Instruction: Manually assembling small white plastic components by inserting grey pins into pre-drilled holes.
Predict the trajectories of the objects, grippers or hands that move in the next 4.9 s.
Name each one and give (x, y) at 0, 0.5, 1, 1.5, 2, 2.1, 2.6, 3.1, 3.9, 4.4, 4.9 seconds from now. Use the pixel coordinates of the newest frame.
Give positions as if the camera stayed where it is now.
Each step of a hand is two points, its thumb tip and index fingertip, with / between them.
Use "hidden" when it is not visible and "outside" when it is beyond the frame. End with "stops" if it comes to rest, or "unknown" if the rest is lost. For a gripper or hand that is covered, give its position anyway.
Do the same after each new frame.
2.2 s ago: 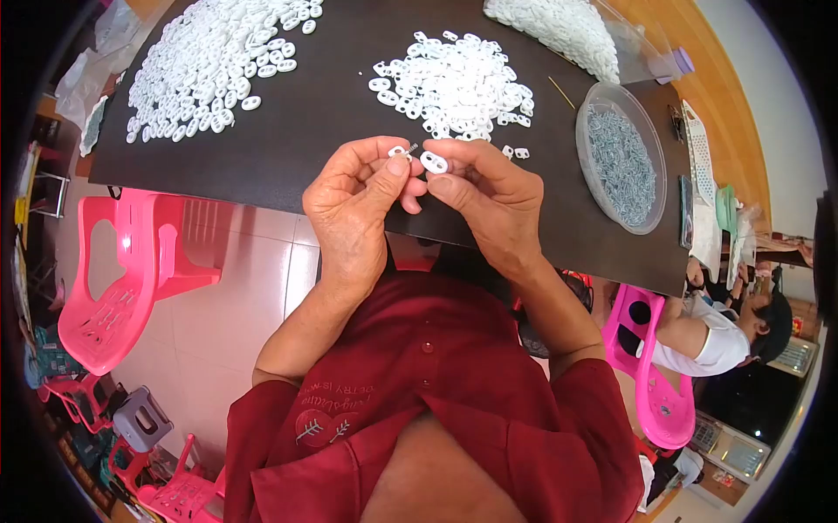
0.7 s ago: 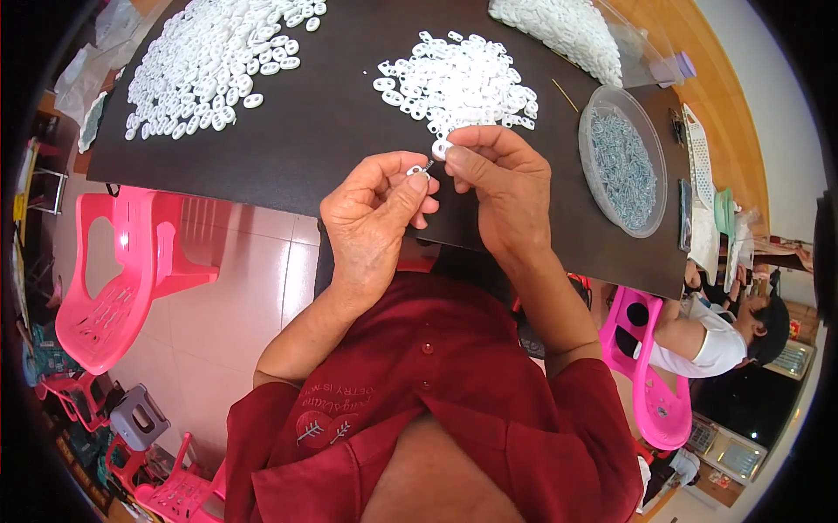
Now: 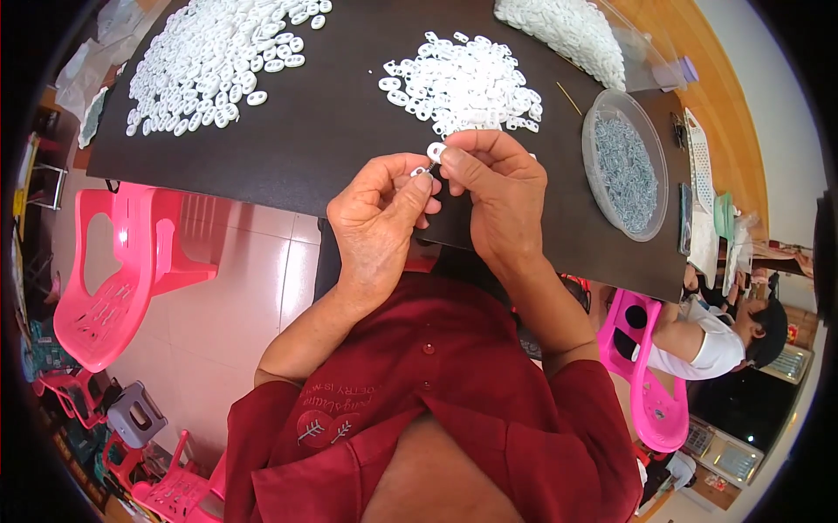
white oval two-hole plastic housing: (437, 152) (433, 154) (429, 159) (425, 165) (426, 162) (427, 165) (423, 163) (428, 165) (425, 162) (420, 171) (412, 168)
right hand: (449, 154)/(451, 139) (445, 156)/(449, 147) (444, 163)/(445, 151) (441, 170)/(438, 155) (436, 185)/(436, 154) (437, 187)/(441, 158) (432, 187)/(439, 158) (433, 188)/(443, 157) (425, 188)/(437, 148) (421, 187)/(434, 158) (416, 189)/(423, 157)

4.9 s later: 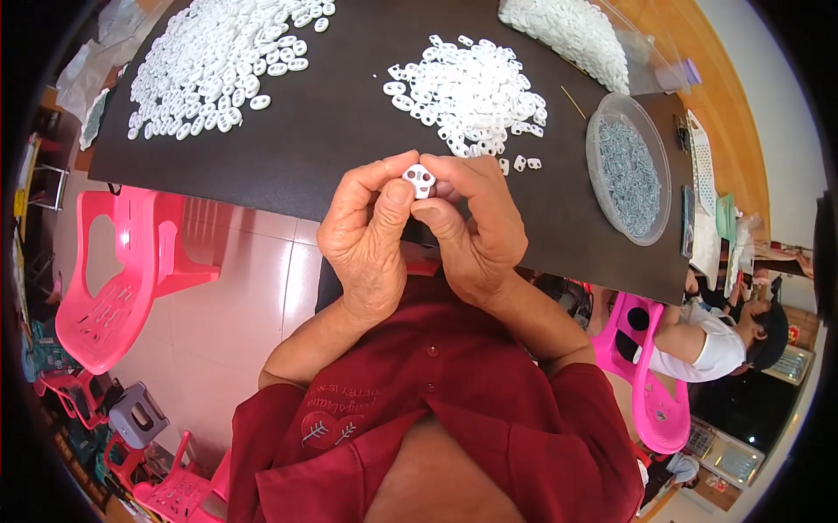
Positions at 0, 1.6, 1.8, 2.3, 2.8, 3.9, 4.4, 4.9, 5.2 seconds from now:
white oval two-hole plastic housing: (418, 175) (657, 1) hidden hidden hidden hidden hidden hidden hidden
small white rectangular plastic insert: (534, 163) (534, 163) (534, 163) (531, 163) (500, 187) (462, 191) stops
left hand: (401, 184)/(403, 160) (413, 160)/(414, 137) (411, 154)/(413, 133) (410, 159)/(410, 138) (461, 179)/(464, 162) (458, 189)/(457, 184) stops
right hand: (421, 196)/(429, 164) (668, 13)/(674, 4) (659, 16)/(662, 9) (539, 169)/(539, 158) (510, 190)/(511, 190) (605, 150)/(603, 138) (596, 144)/(597, 142) (609, 148)/(611, 148) (603, 151)/(604, 147)

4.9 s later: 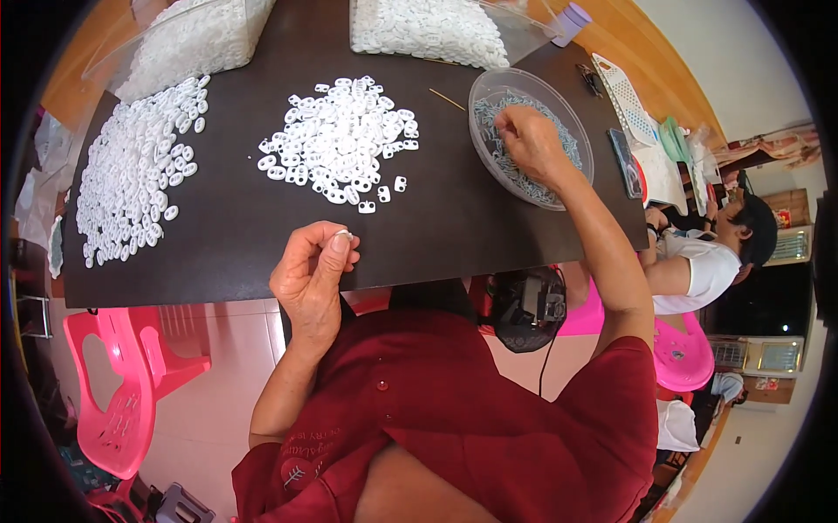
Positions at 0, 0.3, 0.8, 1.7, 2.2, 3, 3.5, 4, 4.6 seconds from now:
small white rectangular plastic insert: (344, 235) (344, 235) (344, 235) (330, 229) (328, 229) (315, 228) stops
grey metal spring pin: hidden hidden hidden (378, 203) (348, 222) (339, 220) stops
right hand: (503, 128)/(506, 127) (497, 133)/(498, 129) (489, 130)/(494, 132) (388, 210)/(385, 195) (356, 225)/(349, 201) (344, 222)/(338, 202) (348, 215)/(344, 209) (344, 222)/(345, 220) (408, 128)/(399, 114)

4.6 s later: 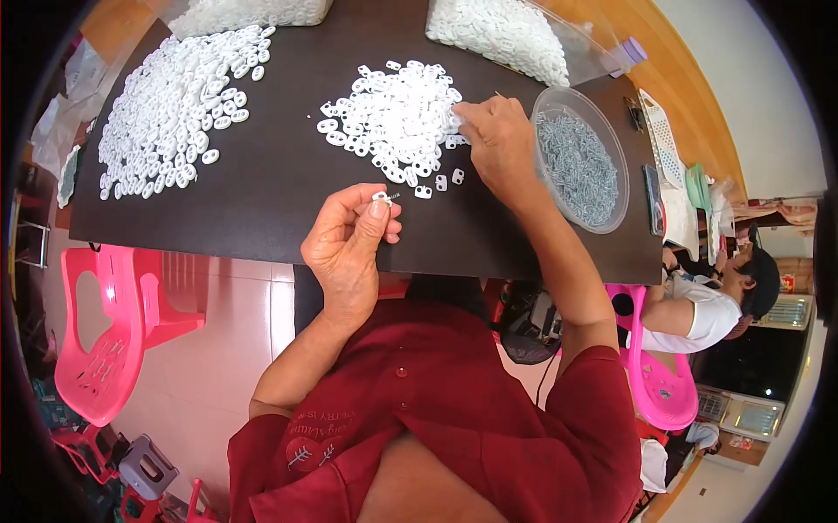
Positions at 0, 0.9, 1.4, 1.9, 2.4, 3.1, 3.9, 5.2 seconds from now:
small white rectangular plastic insert: (381, 197) (380, 197) (371, 204) (362, 204) (353, 203) (350, 207) hidden (352, 201)
grey metal spring pin: (394, 196) (392, 191) (382, 195) (371, 198) (361, 201) (359, 197) hidden hidden
white oval two-hole plastic housing: hidden (417, 174) (392, 183) (380, 183) (367, 194) (371, 183) (362, 190) (350, 189)
right hand: (470, 124)/(465, 109) (425, 182)/(418, 158) (403, 186)/(391, 168) (391, 182)/(378, 167) (375, 194)/(360, 182) (379, 176)/(367, 174) (371, 182)/(360, 177) (365, 211)/(345, 177)

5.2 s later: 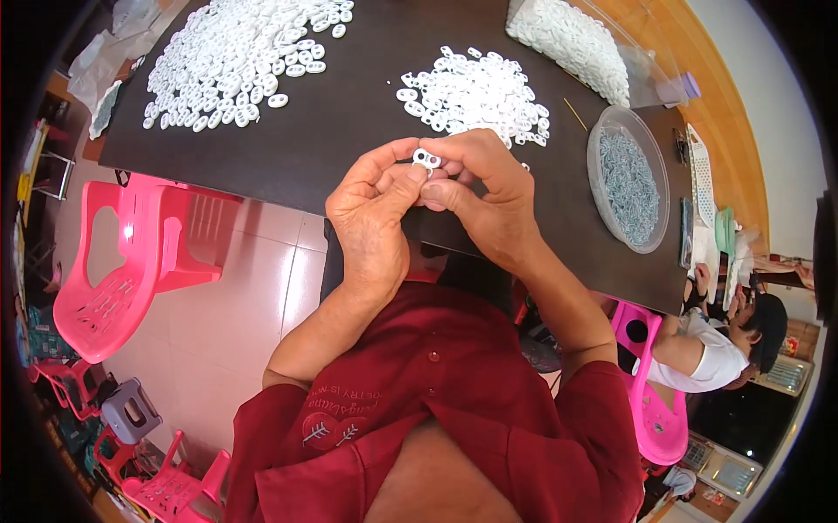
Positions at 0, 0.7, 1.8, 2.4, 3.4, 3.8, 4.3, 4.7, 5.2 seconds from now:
small white rectangular plastic insert: (427, 171) (430, 174) (434, 176) (427, 177) (427, 186) (425, 194) (423, 196) hidden hidden
white oval two-hole plastic housing: (427, 158) (431, 162) (432, 163) (423, 163) (424, 176) (423, 182) (422, 189) (433, 178) (653, 4)
left hand: (414, 164)/(412, 142) (417, 167)/(419, 149) (421, 171)/(421, 148) (411, 167)/(410, 148) (411, 180)/(413, 156) (407, 186)/(410, 164) (406, 192)/(411, 173) (417, 179)/(419, 153) (398, 142)/(398, 123)
right hand: (436, 183)/(427, 145) (439, 177)/(436, 146) (441, 178)/(441, 152) (430, 178)/(433, 149) (422, 188)/(435, 159) (409, 198)/(430, 165) (411, 201)/(431, 174) (437, 183)/(446, 166) (661, 6)/outside

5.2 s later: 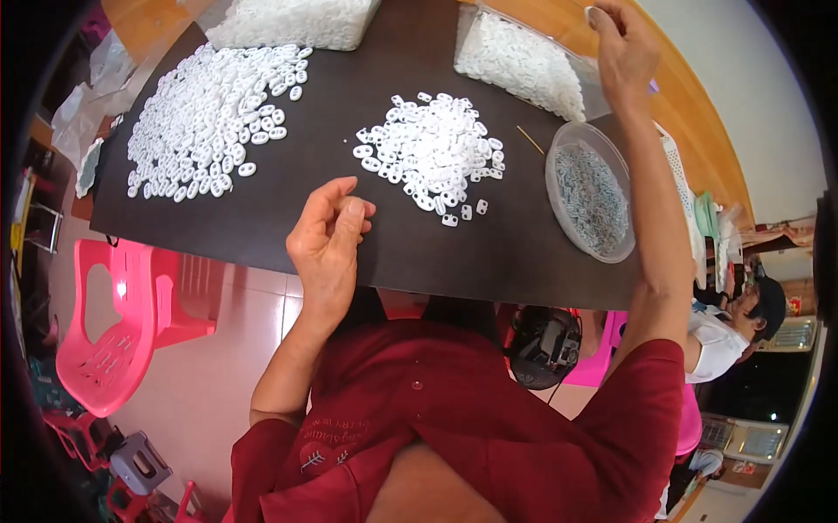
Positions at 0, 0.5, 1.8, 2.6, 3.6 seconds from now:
small white rectangular plastic insert: hidden hidden (368, 135) hidden (379, 204)
left hand: (358, 202)/(357, 183) (352, 148)/(351, 139) (352, 129)/(360, 127) (356, 131)/(346, 128) (381, 203)/(382, 197)
right hand: (598, 15)/(598, 8) (572, 88)/(575, 80) (573, 182)/(574, 175) (590, 191)/(592, 183) (551, 172)/(554, 171)

